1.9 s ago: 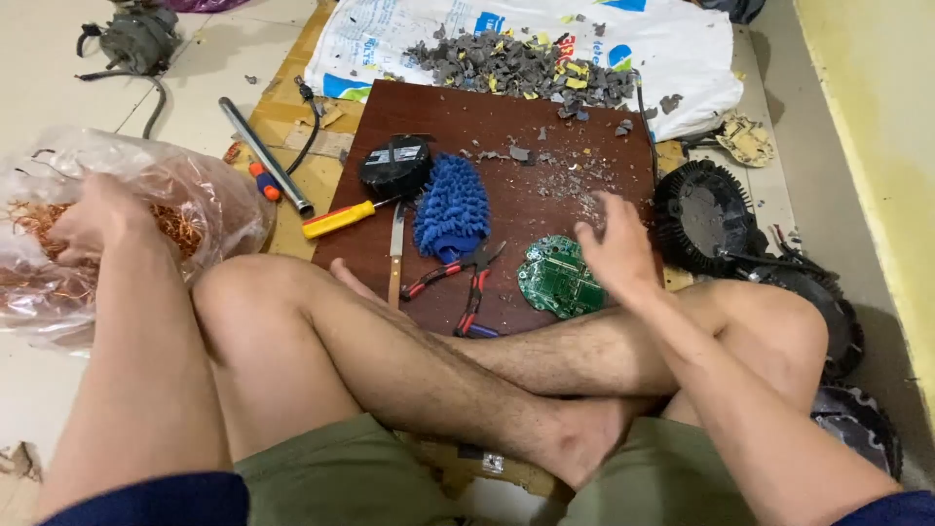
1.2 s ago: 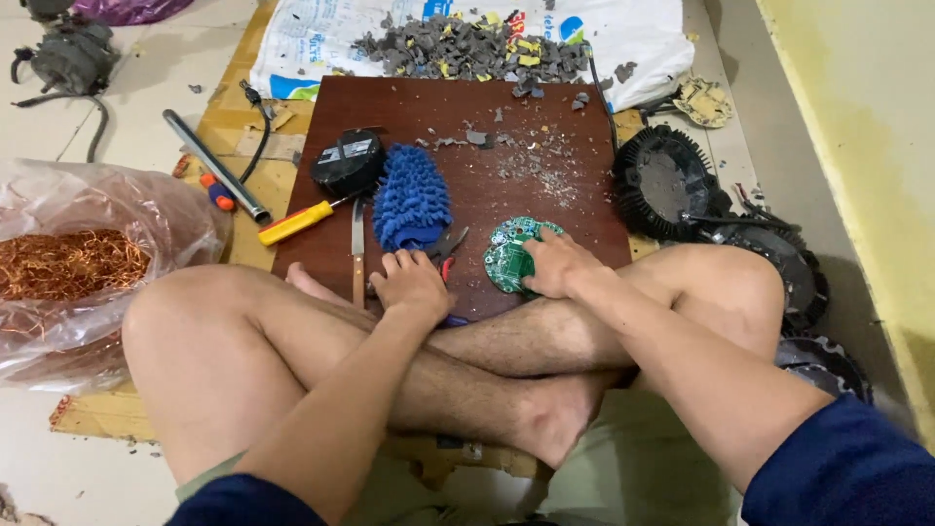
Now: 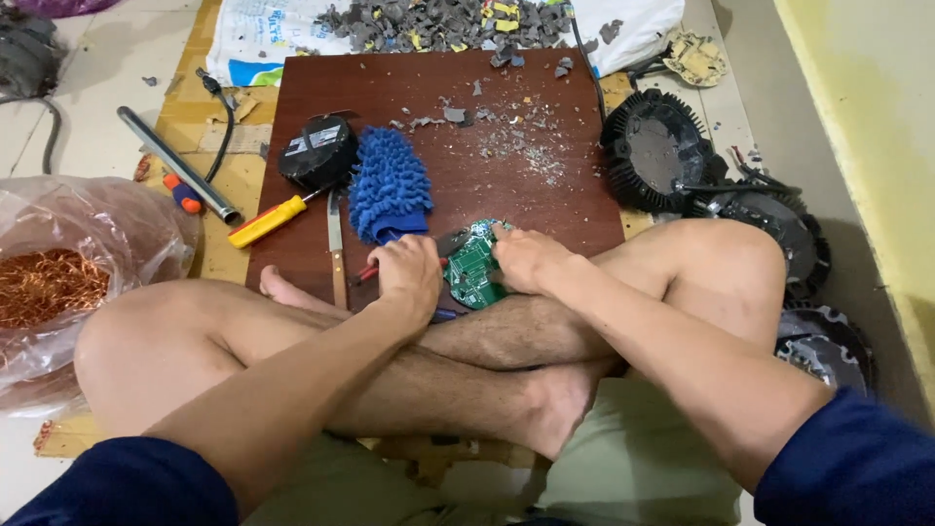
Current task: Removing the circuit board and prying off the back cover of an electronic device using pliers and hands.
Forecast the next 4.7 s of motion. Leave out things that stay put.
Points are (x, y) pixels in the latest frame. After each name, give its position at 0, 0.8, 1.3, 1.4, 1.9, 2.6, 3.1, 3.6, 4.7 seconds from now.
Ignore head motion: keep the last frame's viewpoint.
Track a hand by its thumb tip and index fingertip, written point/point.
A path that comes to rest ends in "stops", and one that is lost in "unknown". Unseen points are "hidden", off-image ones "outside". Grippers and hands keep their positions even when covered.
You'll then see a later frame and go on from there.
red and black pliers: (419, 254) (417, 263) (419, 277) (426, 275) (408, 287) (413, 285) (409, 275) (406, 258) (411, 268)
round green circuit board: (484, 263) (479, 261) (488, 264) (490, 264) (497, 249) (495, 249) (500, 250) stops
left hand: (427, 253)/(410, 242) (418, 281)/(407, 278) (434, 275)/(419, 271) (439, 277)/(428, 288) (420, 308)/(417, 306) (431, 285)/(428, 294) (430, 275)/(421, 268) (410, 254)/(409, 246) (415, 261)/(407, 259)
right hand: (504, 274)/(497, 250) (488, 268)/(489, 240) (485, 273)/(492, 264) (483, 272)/(486, 251) (491, 267)/(487, 244) (478, 271)/(482, 260) (487, 266)/(490, 248) (486, 268)/(492, 264) (476, 271)/(482, 252)

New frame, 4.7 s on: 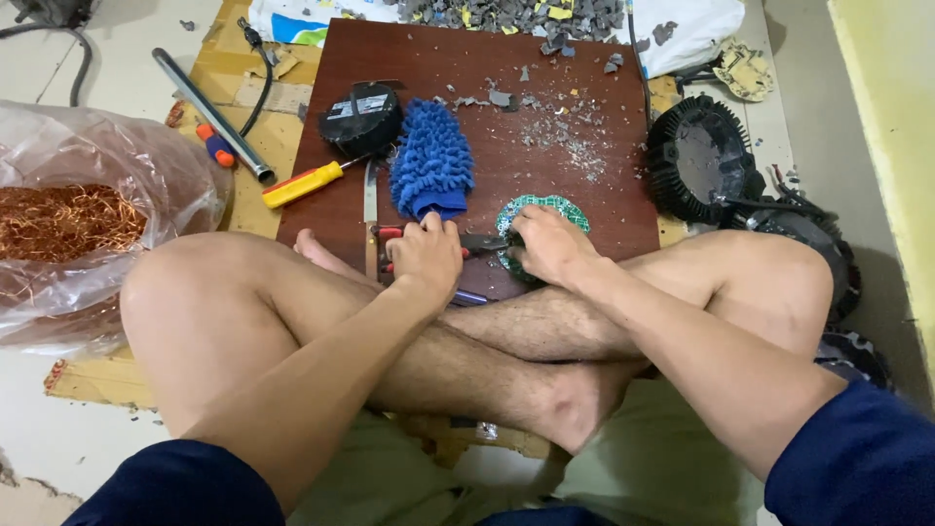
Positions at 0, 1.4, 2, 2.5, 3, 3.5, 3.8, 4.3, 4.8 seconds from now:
red and black pliers: (443, 244) (458, 250) (457, 244) (463, 254) (462, 275) (475, 278) (473, 273) (491, 266) (481, 262)
round green circuit board: (542, 237) (526, 251) (528, 243) (529, 243) (537, 239) stops
left hand: (448, 238)/(439, 235) (471, 248)/(453, 250) (457, 259)/(447, 260) (474, 250)/(455, 258) (479, 284)/(479, 283) (496, 282)/(492, 286) (489, 297)/(480, 297) (516, 276)/(486, 282) (500, 271)/(492, 272)
right hand: (510, 255)/(517, 236) (504, 254)/(562, 231) (508, 254)/(555, 219) (515, 256)/(558, 222) (517, 260)/(562, 213) (518, 261)/(560, 211) (517, 258)/(560, 209) stops

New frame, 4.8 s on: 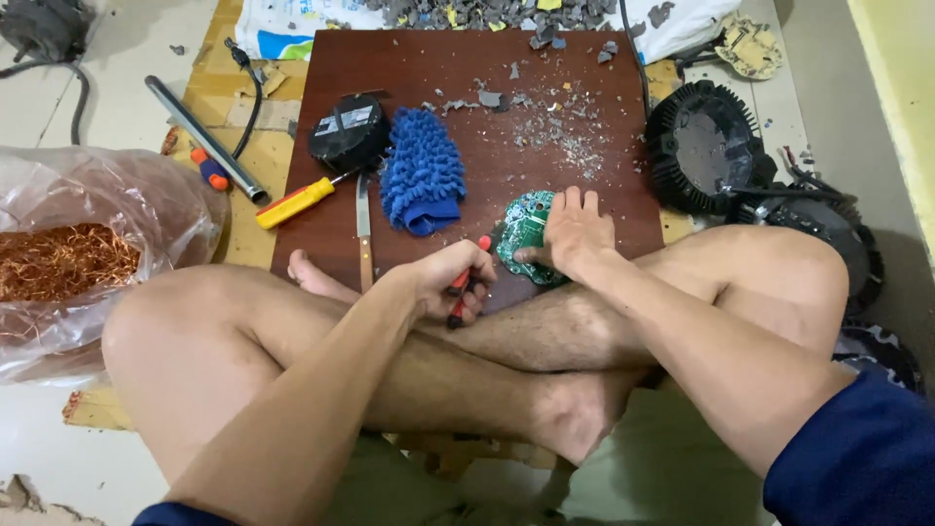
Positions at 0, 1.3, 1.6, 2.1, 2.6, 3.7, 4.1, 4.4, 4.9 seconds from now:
red and black pliers: (472, 269) (425, 253) (409, 258) (421, 261) (415, 256) (427, 256) (427, 261) (410, 260) (406, 269)
round green circuit board: (536, 235) (517, 240) (518, 241) (516, 241) (514, 238) (509, 240) (520, 242) stops
left hand: (491, 277)/(484, 278) (442, 263)/(444, 269) (410, 270)/(397, 240) (420, 275)/(408, 241) (415, 259)/(415, 227) (423, 263)/(421, 246) (430, 281)/(421, 243) (418, 272)/(403, 243) (453, 263)/(459, 256)
right hand: (517, 257)/(561, 203) (511, 270)/(537, 207) (509, 271)/(497, 203) (512, 265)/(495, 232) (513, 262)/(509, 238) (501, 265)/(498, 215) (504, 246)/(492, 234) (502, 250)/(491, 239) (483, 264)/(480, 255)

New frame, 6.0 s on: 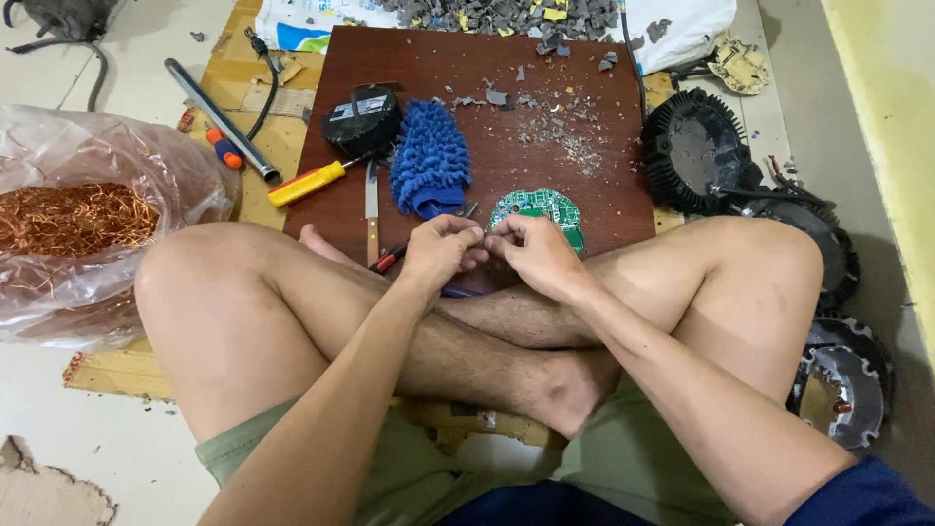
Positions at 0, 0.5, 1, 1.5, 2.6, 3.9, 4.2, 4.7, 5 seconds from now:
left hand: (478, 232)/(476, 228) (480, 238)/(484, 239) (476, 234)/(474, 231) (478, 232)/(488, 224) (480, 225)/(482, 236) (474, 241)/(481, 239) (472, 248)/(474, 263) (471, 227)/(476, 233) (473, 230)/(474, 226)

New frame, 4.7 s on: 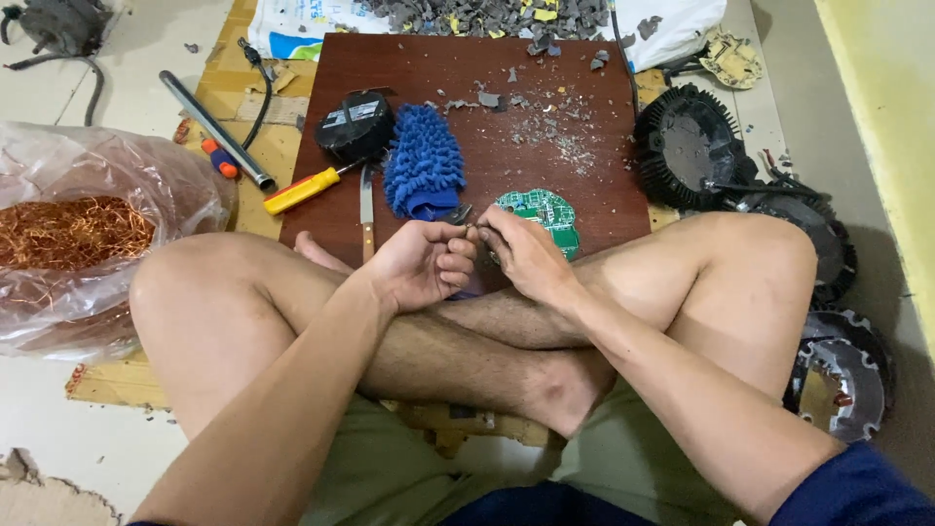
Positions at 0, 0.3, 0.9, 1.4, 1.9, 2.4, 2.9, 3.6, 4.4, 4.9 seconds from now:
small wire-wound component: (476, 231) (481, 230) (478, 238) (483, 238) (484, 241) (484, 235) (480, 259) (479, 245) (494, 236) (498, 240)
left hand: (463, 228)/(468, 234) (466, 231)/(468, 228) (463, 234)/(471, 250) (467, 230)/(478, 249) (471, 246)/(462, 251) (476, 242)/(468, 245) (470, 257)/(472, 261) (463, 246)/(463, 254) (479, 249)/(479, 249) (491, 253)/(485, 251)
right hand: (480, 229)/(483, 236) (482, 236)/(483, 238) (481, 243)/(487, 249) (489, 231)/(486, 244) (490, 231)/(490, 248) (485, 233)/(483, 246) (486, 267)/(488, 271) (493, 250)/(485, 247) (492, 220)/(499, 253) (486, 238)/(498, 260)

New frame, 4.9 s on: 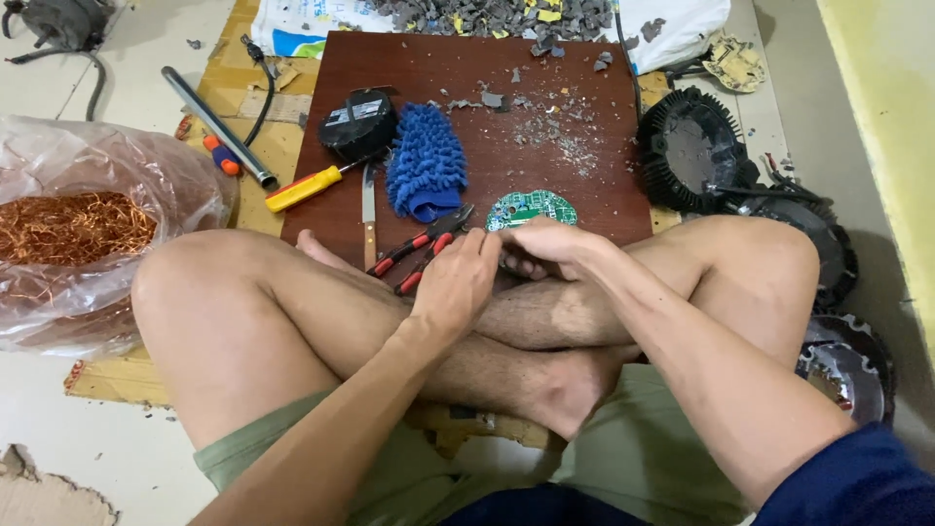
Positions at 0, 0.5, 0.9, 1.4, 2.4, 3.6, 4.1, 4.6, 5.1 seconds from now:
red and black pliers: (425, 247) (425, 247) (425, 247) (425, 247) (425, 247) (425, 247) (425, 247) (432, 240) (437, 228)
round green circuit board: (532, 229) (532, 229) (532, 229) (532, 229) (532, 229) (532, 229) (534, 238) (518, 238) (516, 247)
small wire-wound component: (503, 240) (493, 239) (493, 240) (502, 237) (521, 223) hidden hidden hidden hidden
short copper wire strand: hidden hidden (478, 251) (434, 212) (464, 218) hidden hidden hidden hidden
left hand: (496, 252)/(489, 250) (474, 250)/(463, 252) (479, 260)/(482, 272) (434, 222)/(440, 235) (466, 228)/(460, 242) (80, 208)/(70, 180) (345, 162)/(359, 177) (435, 265)/(420, 236) (432, 246)/(418, 232)
right hand: (491, 237)/(502, 259) (496, 238)/(502, 255) (494, 242)/(496, 247) (497, 244)/(488, 238) (528, 203)/(519, 213) (529, 238)/(531, 243) (545, 235)/(590, 208) (513, 274)/(517, 249) (541, 249)/(565, 222)

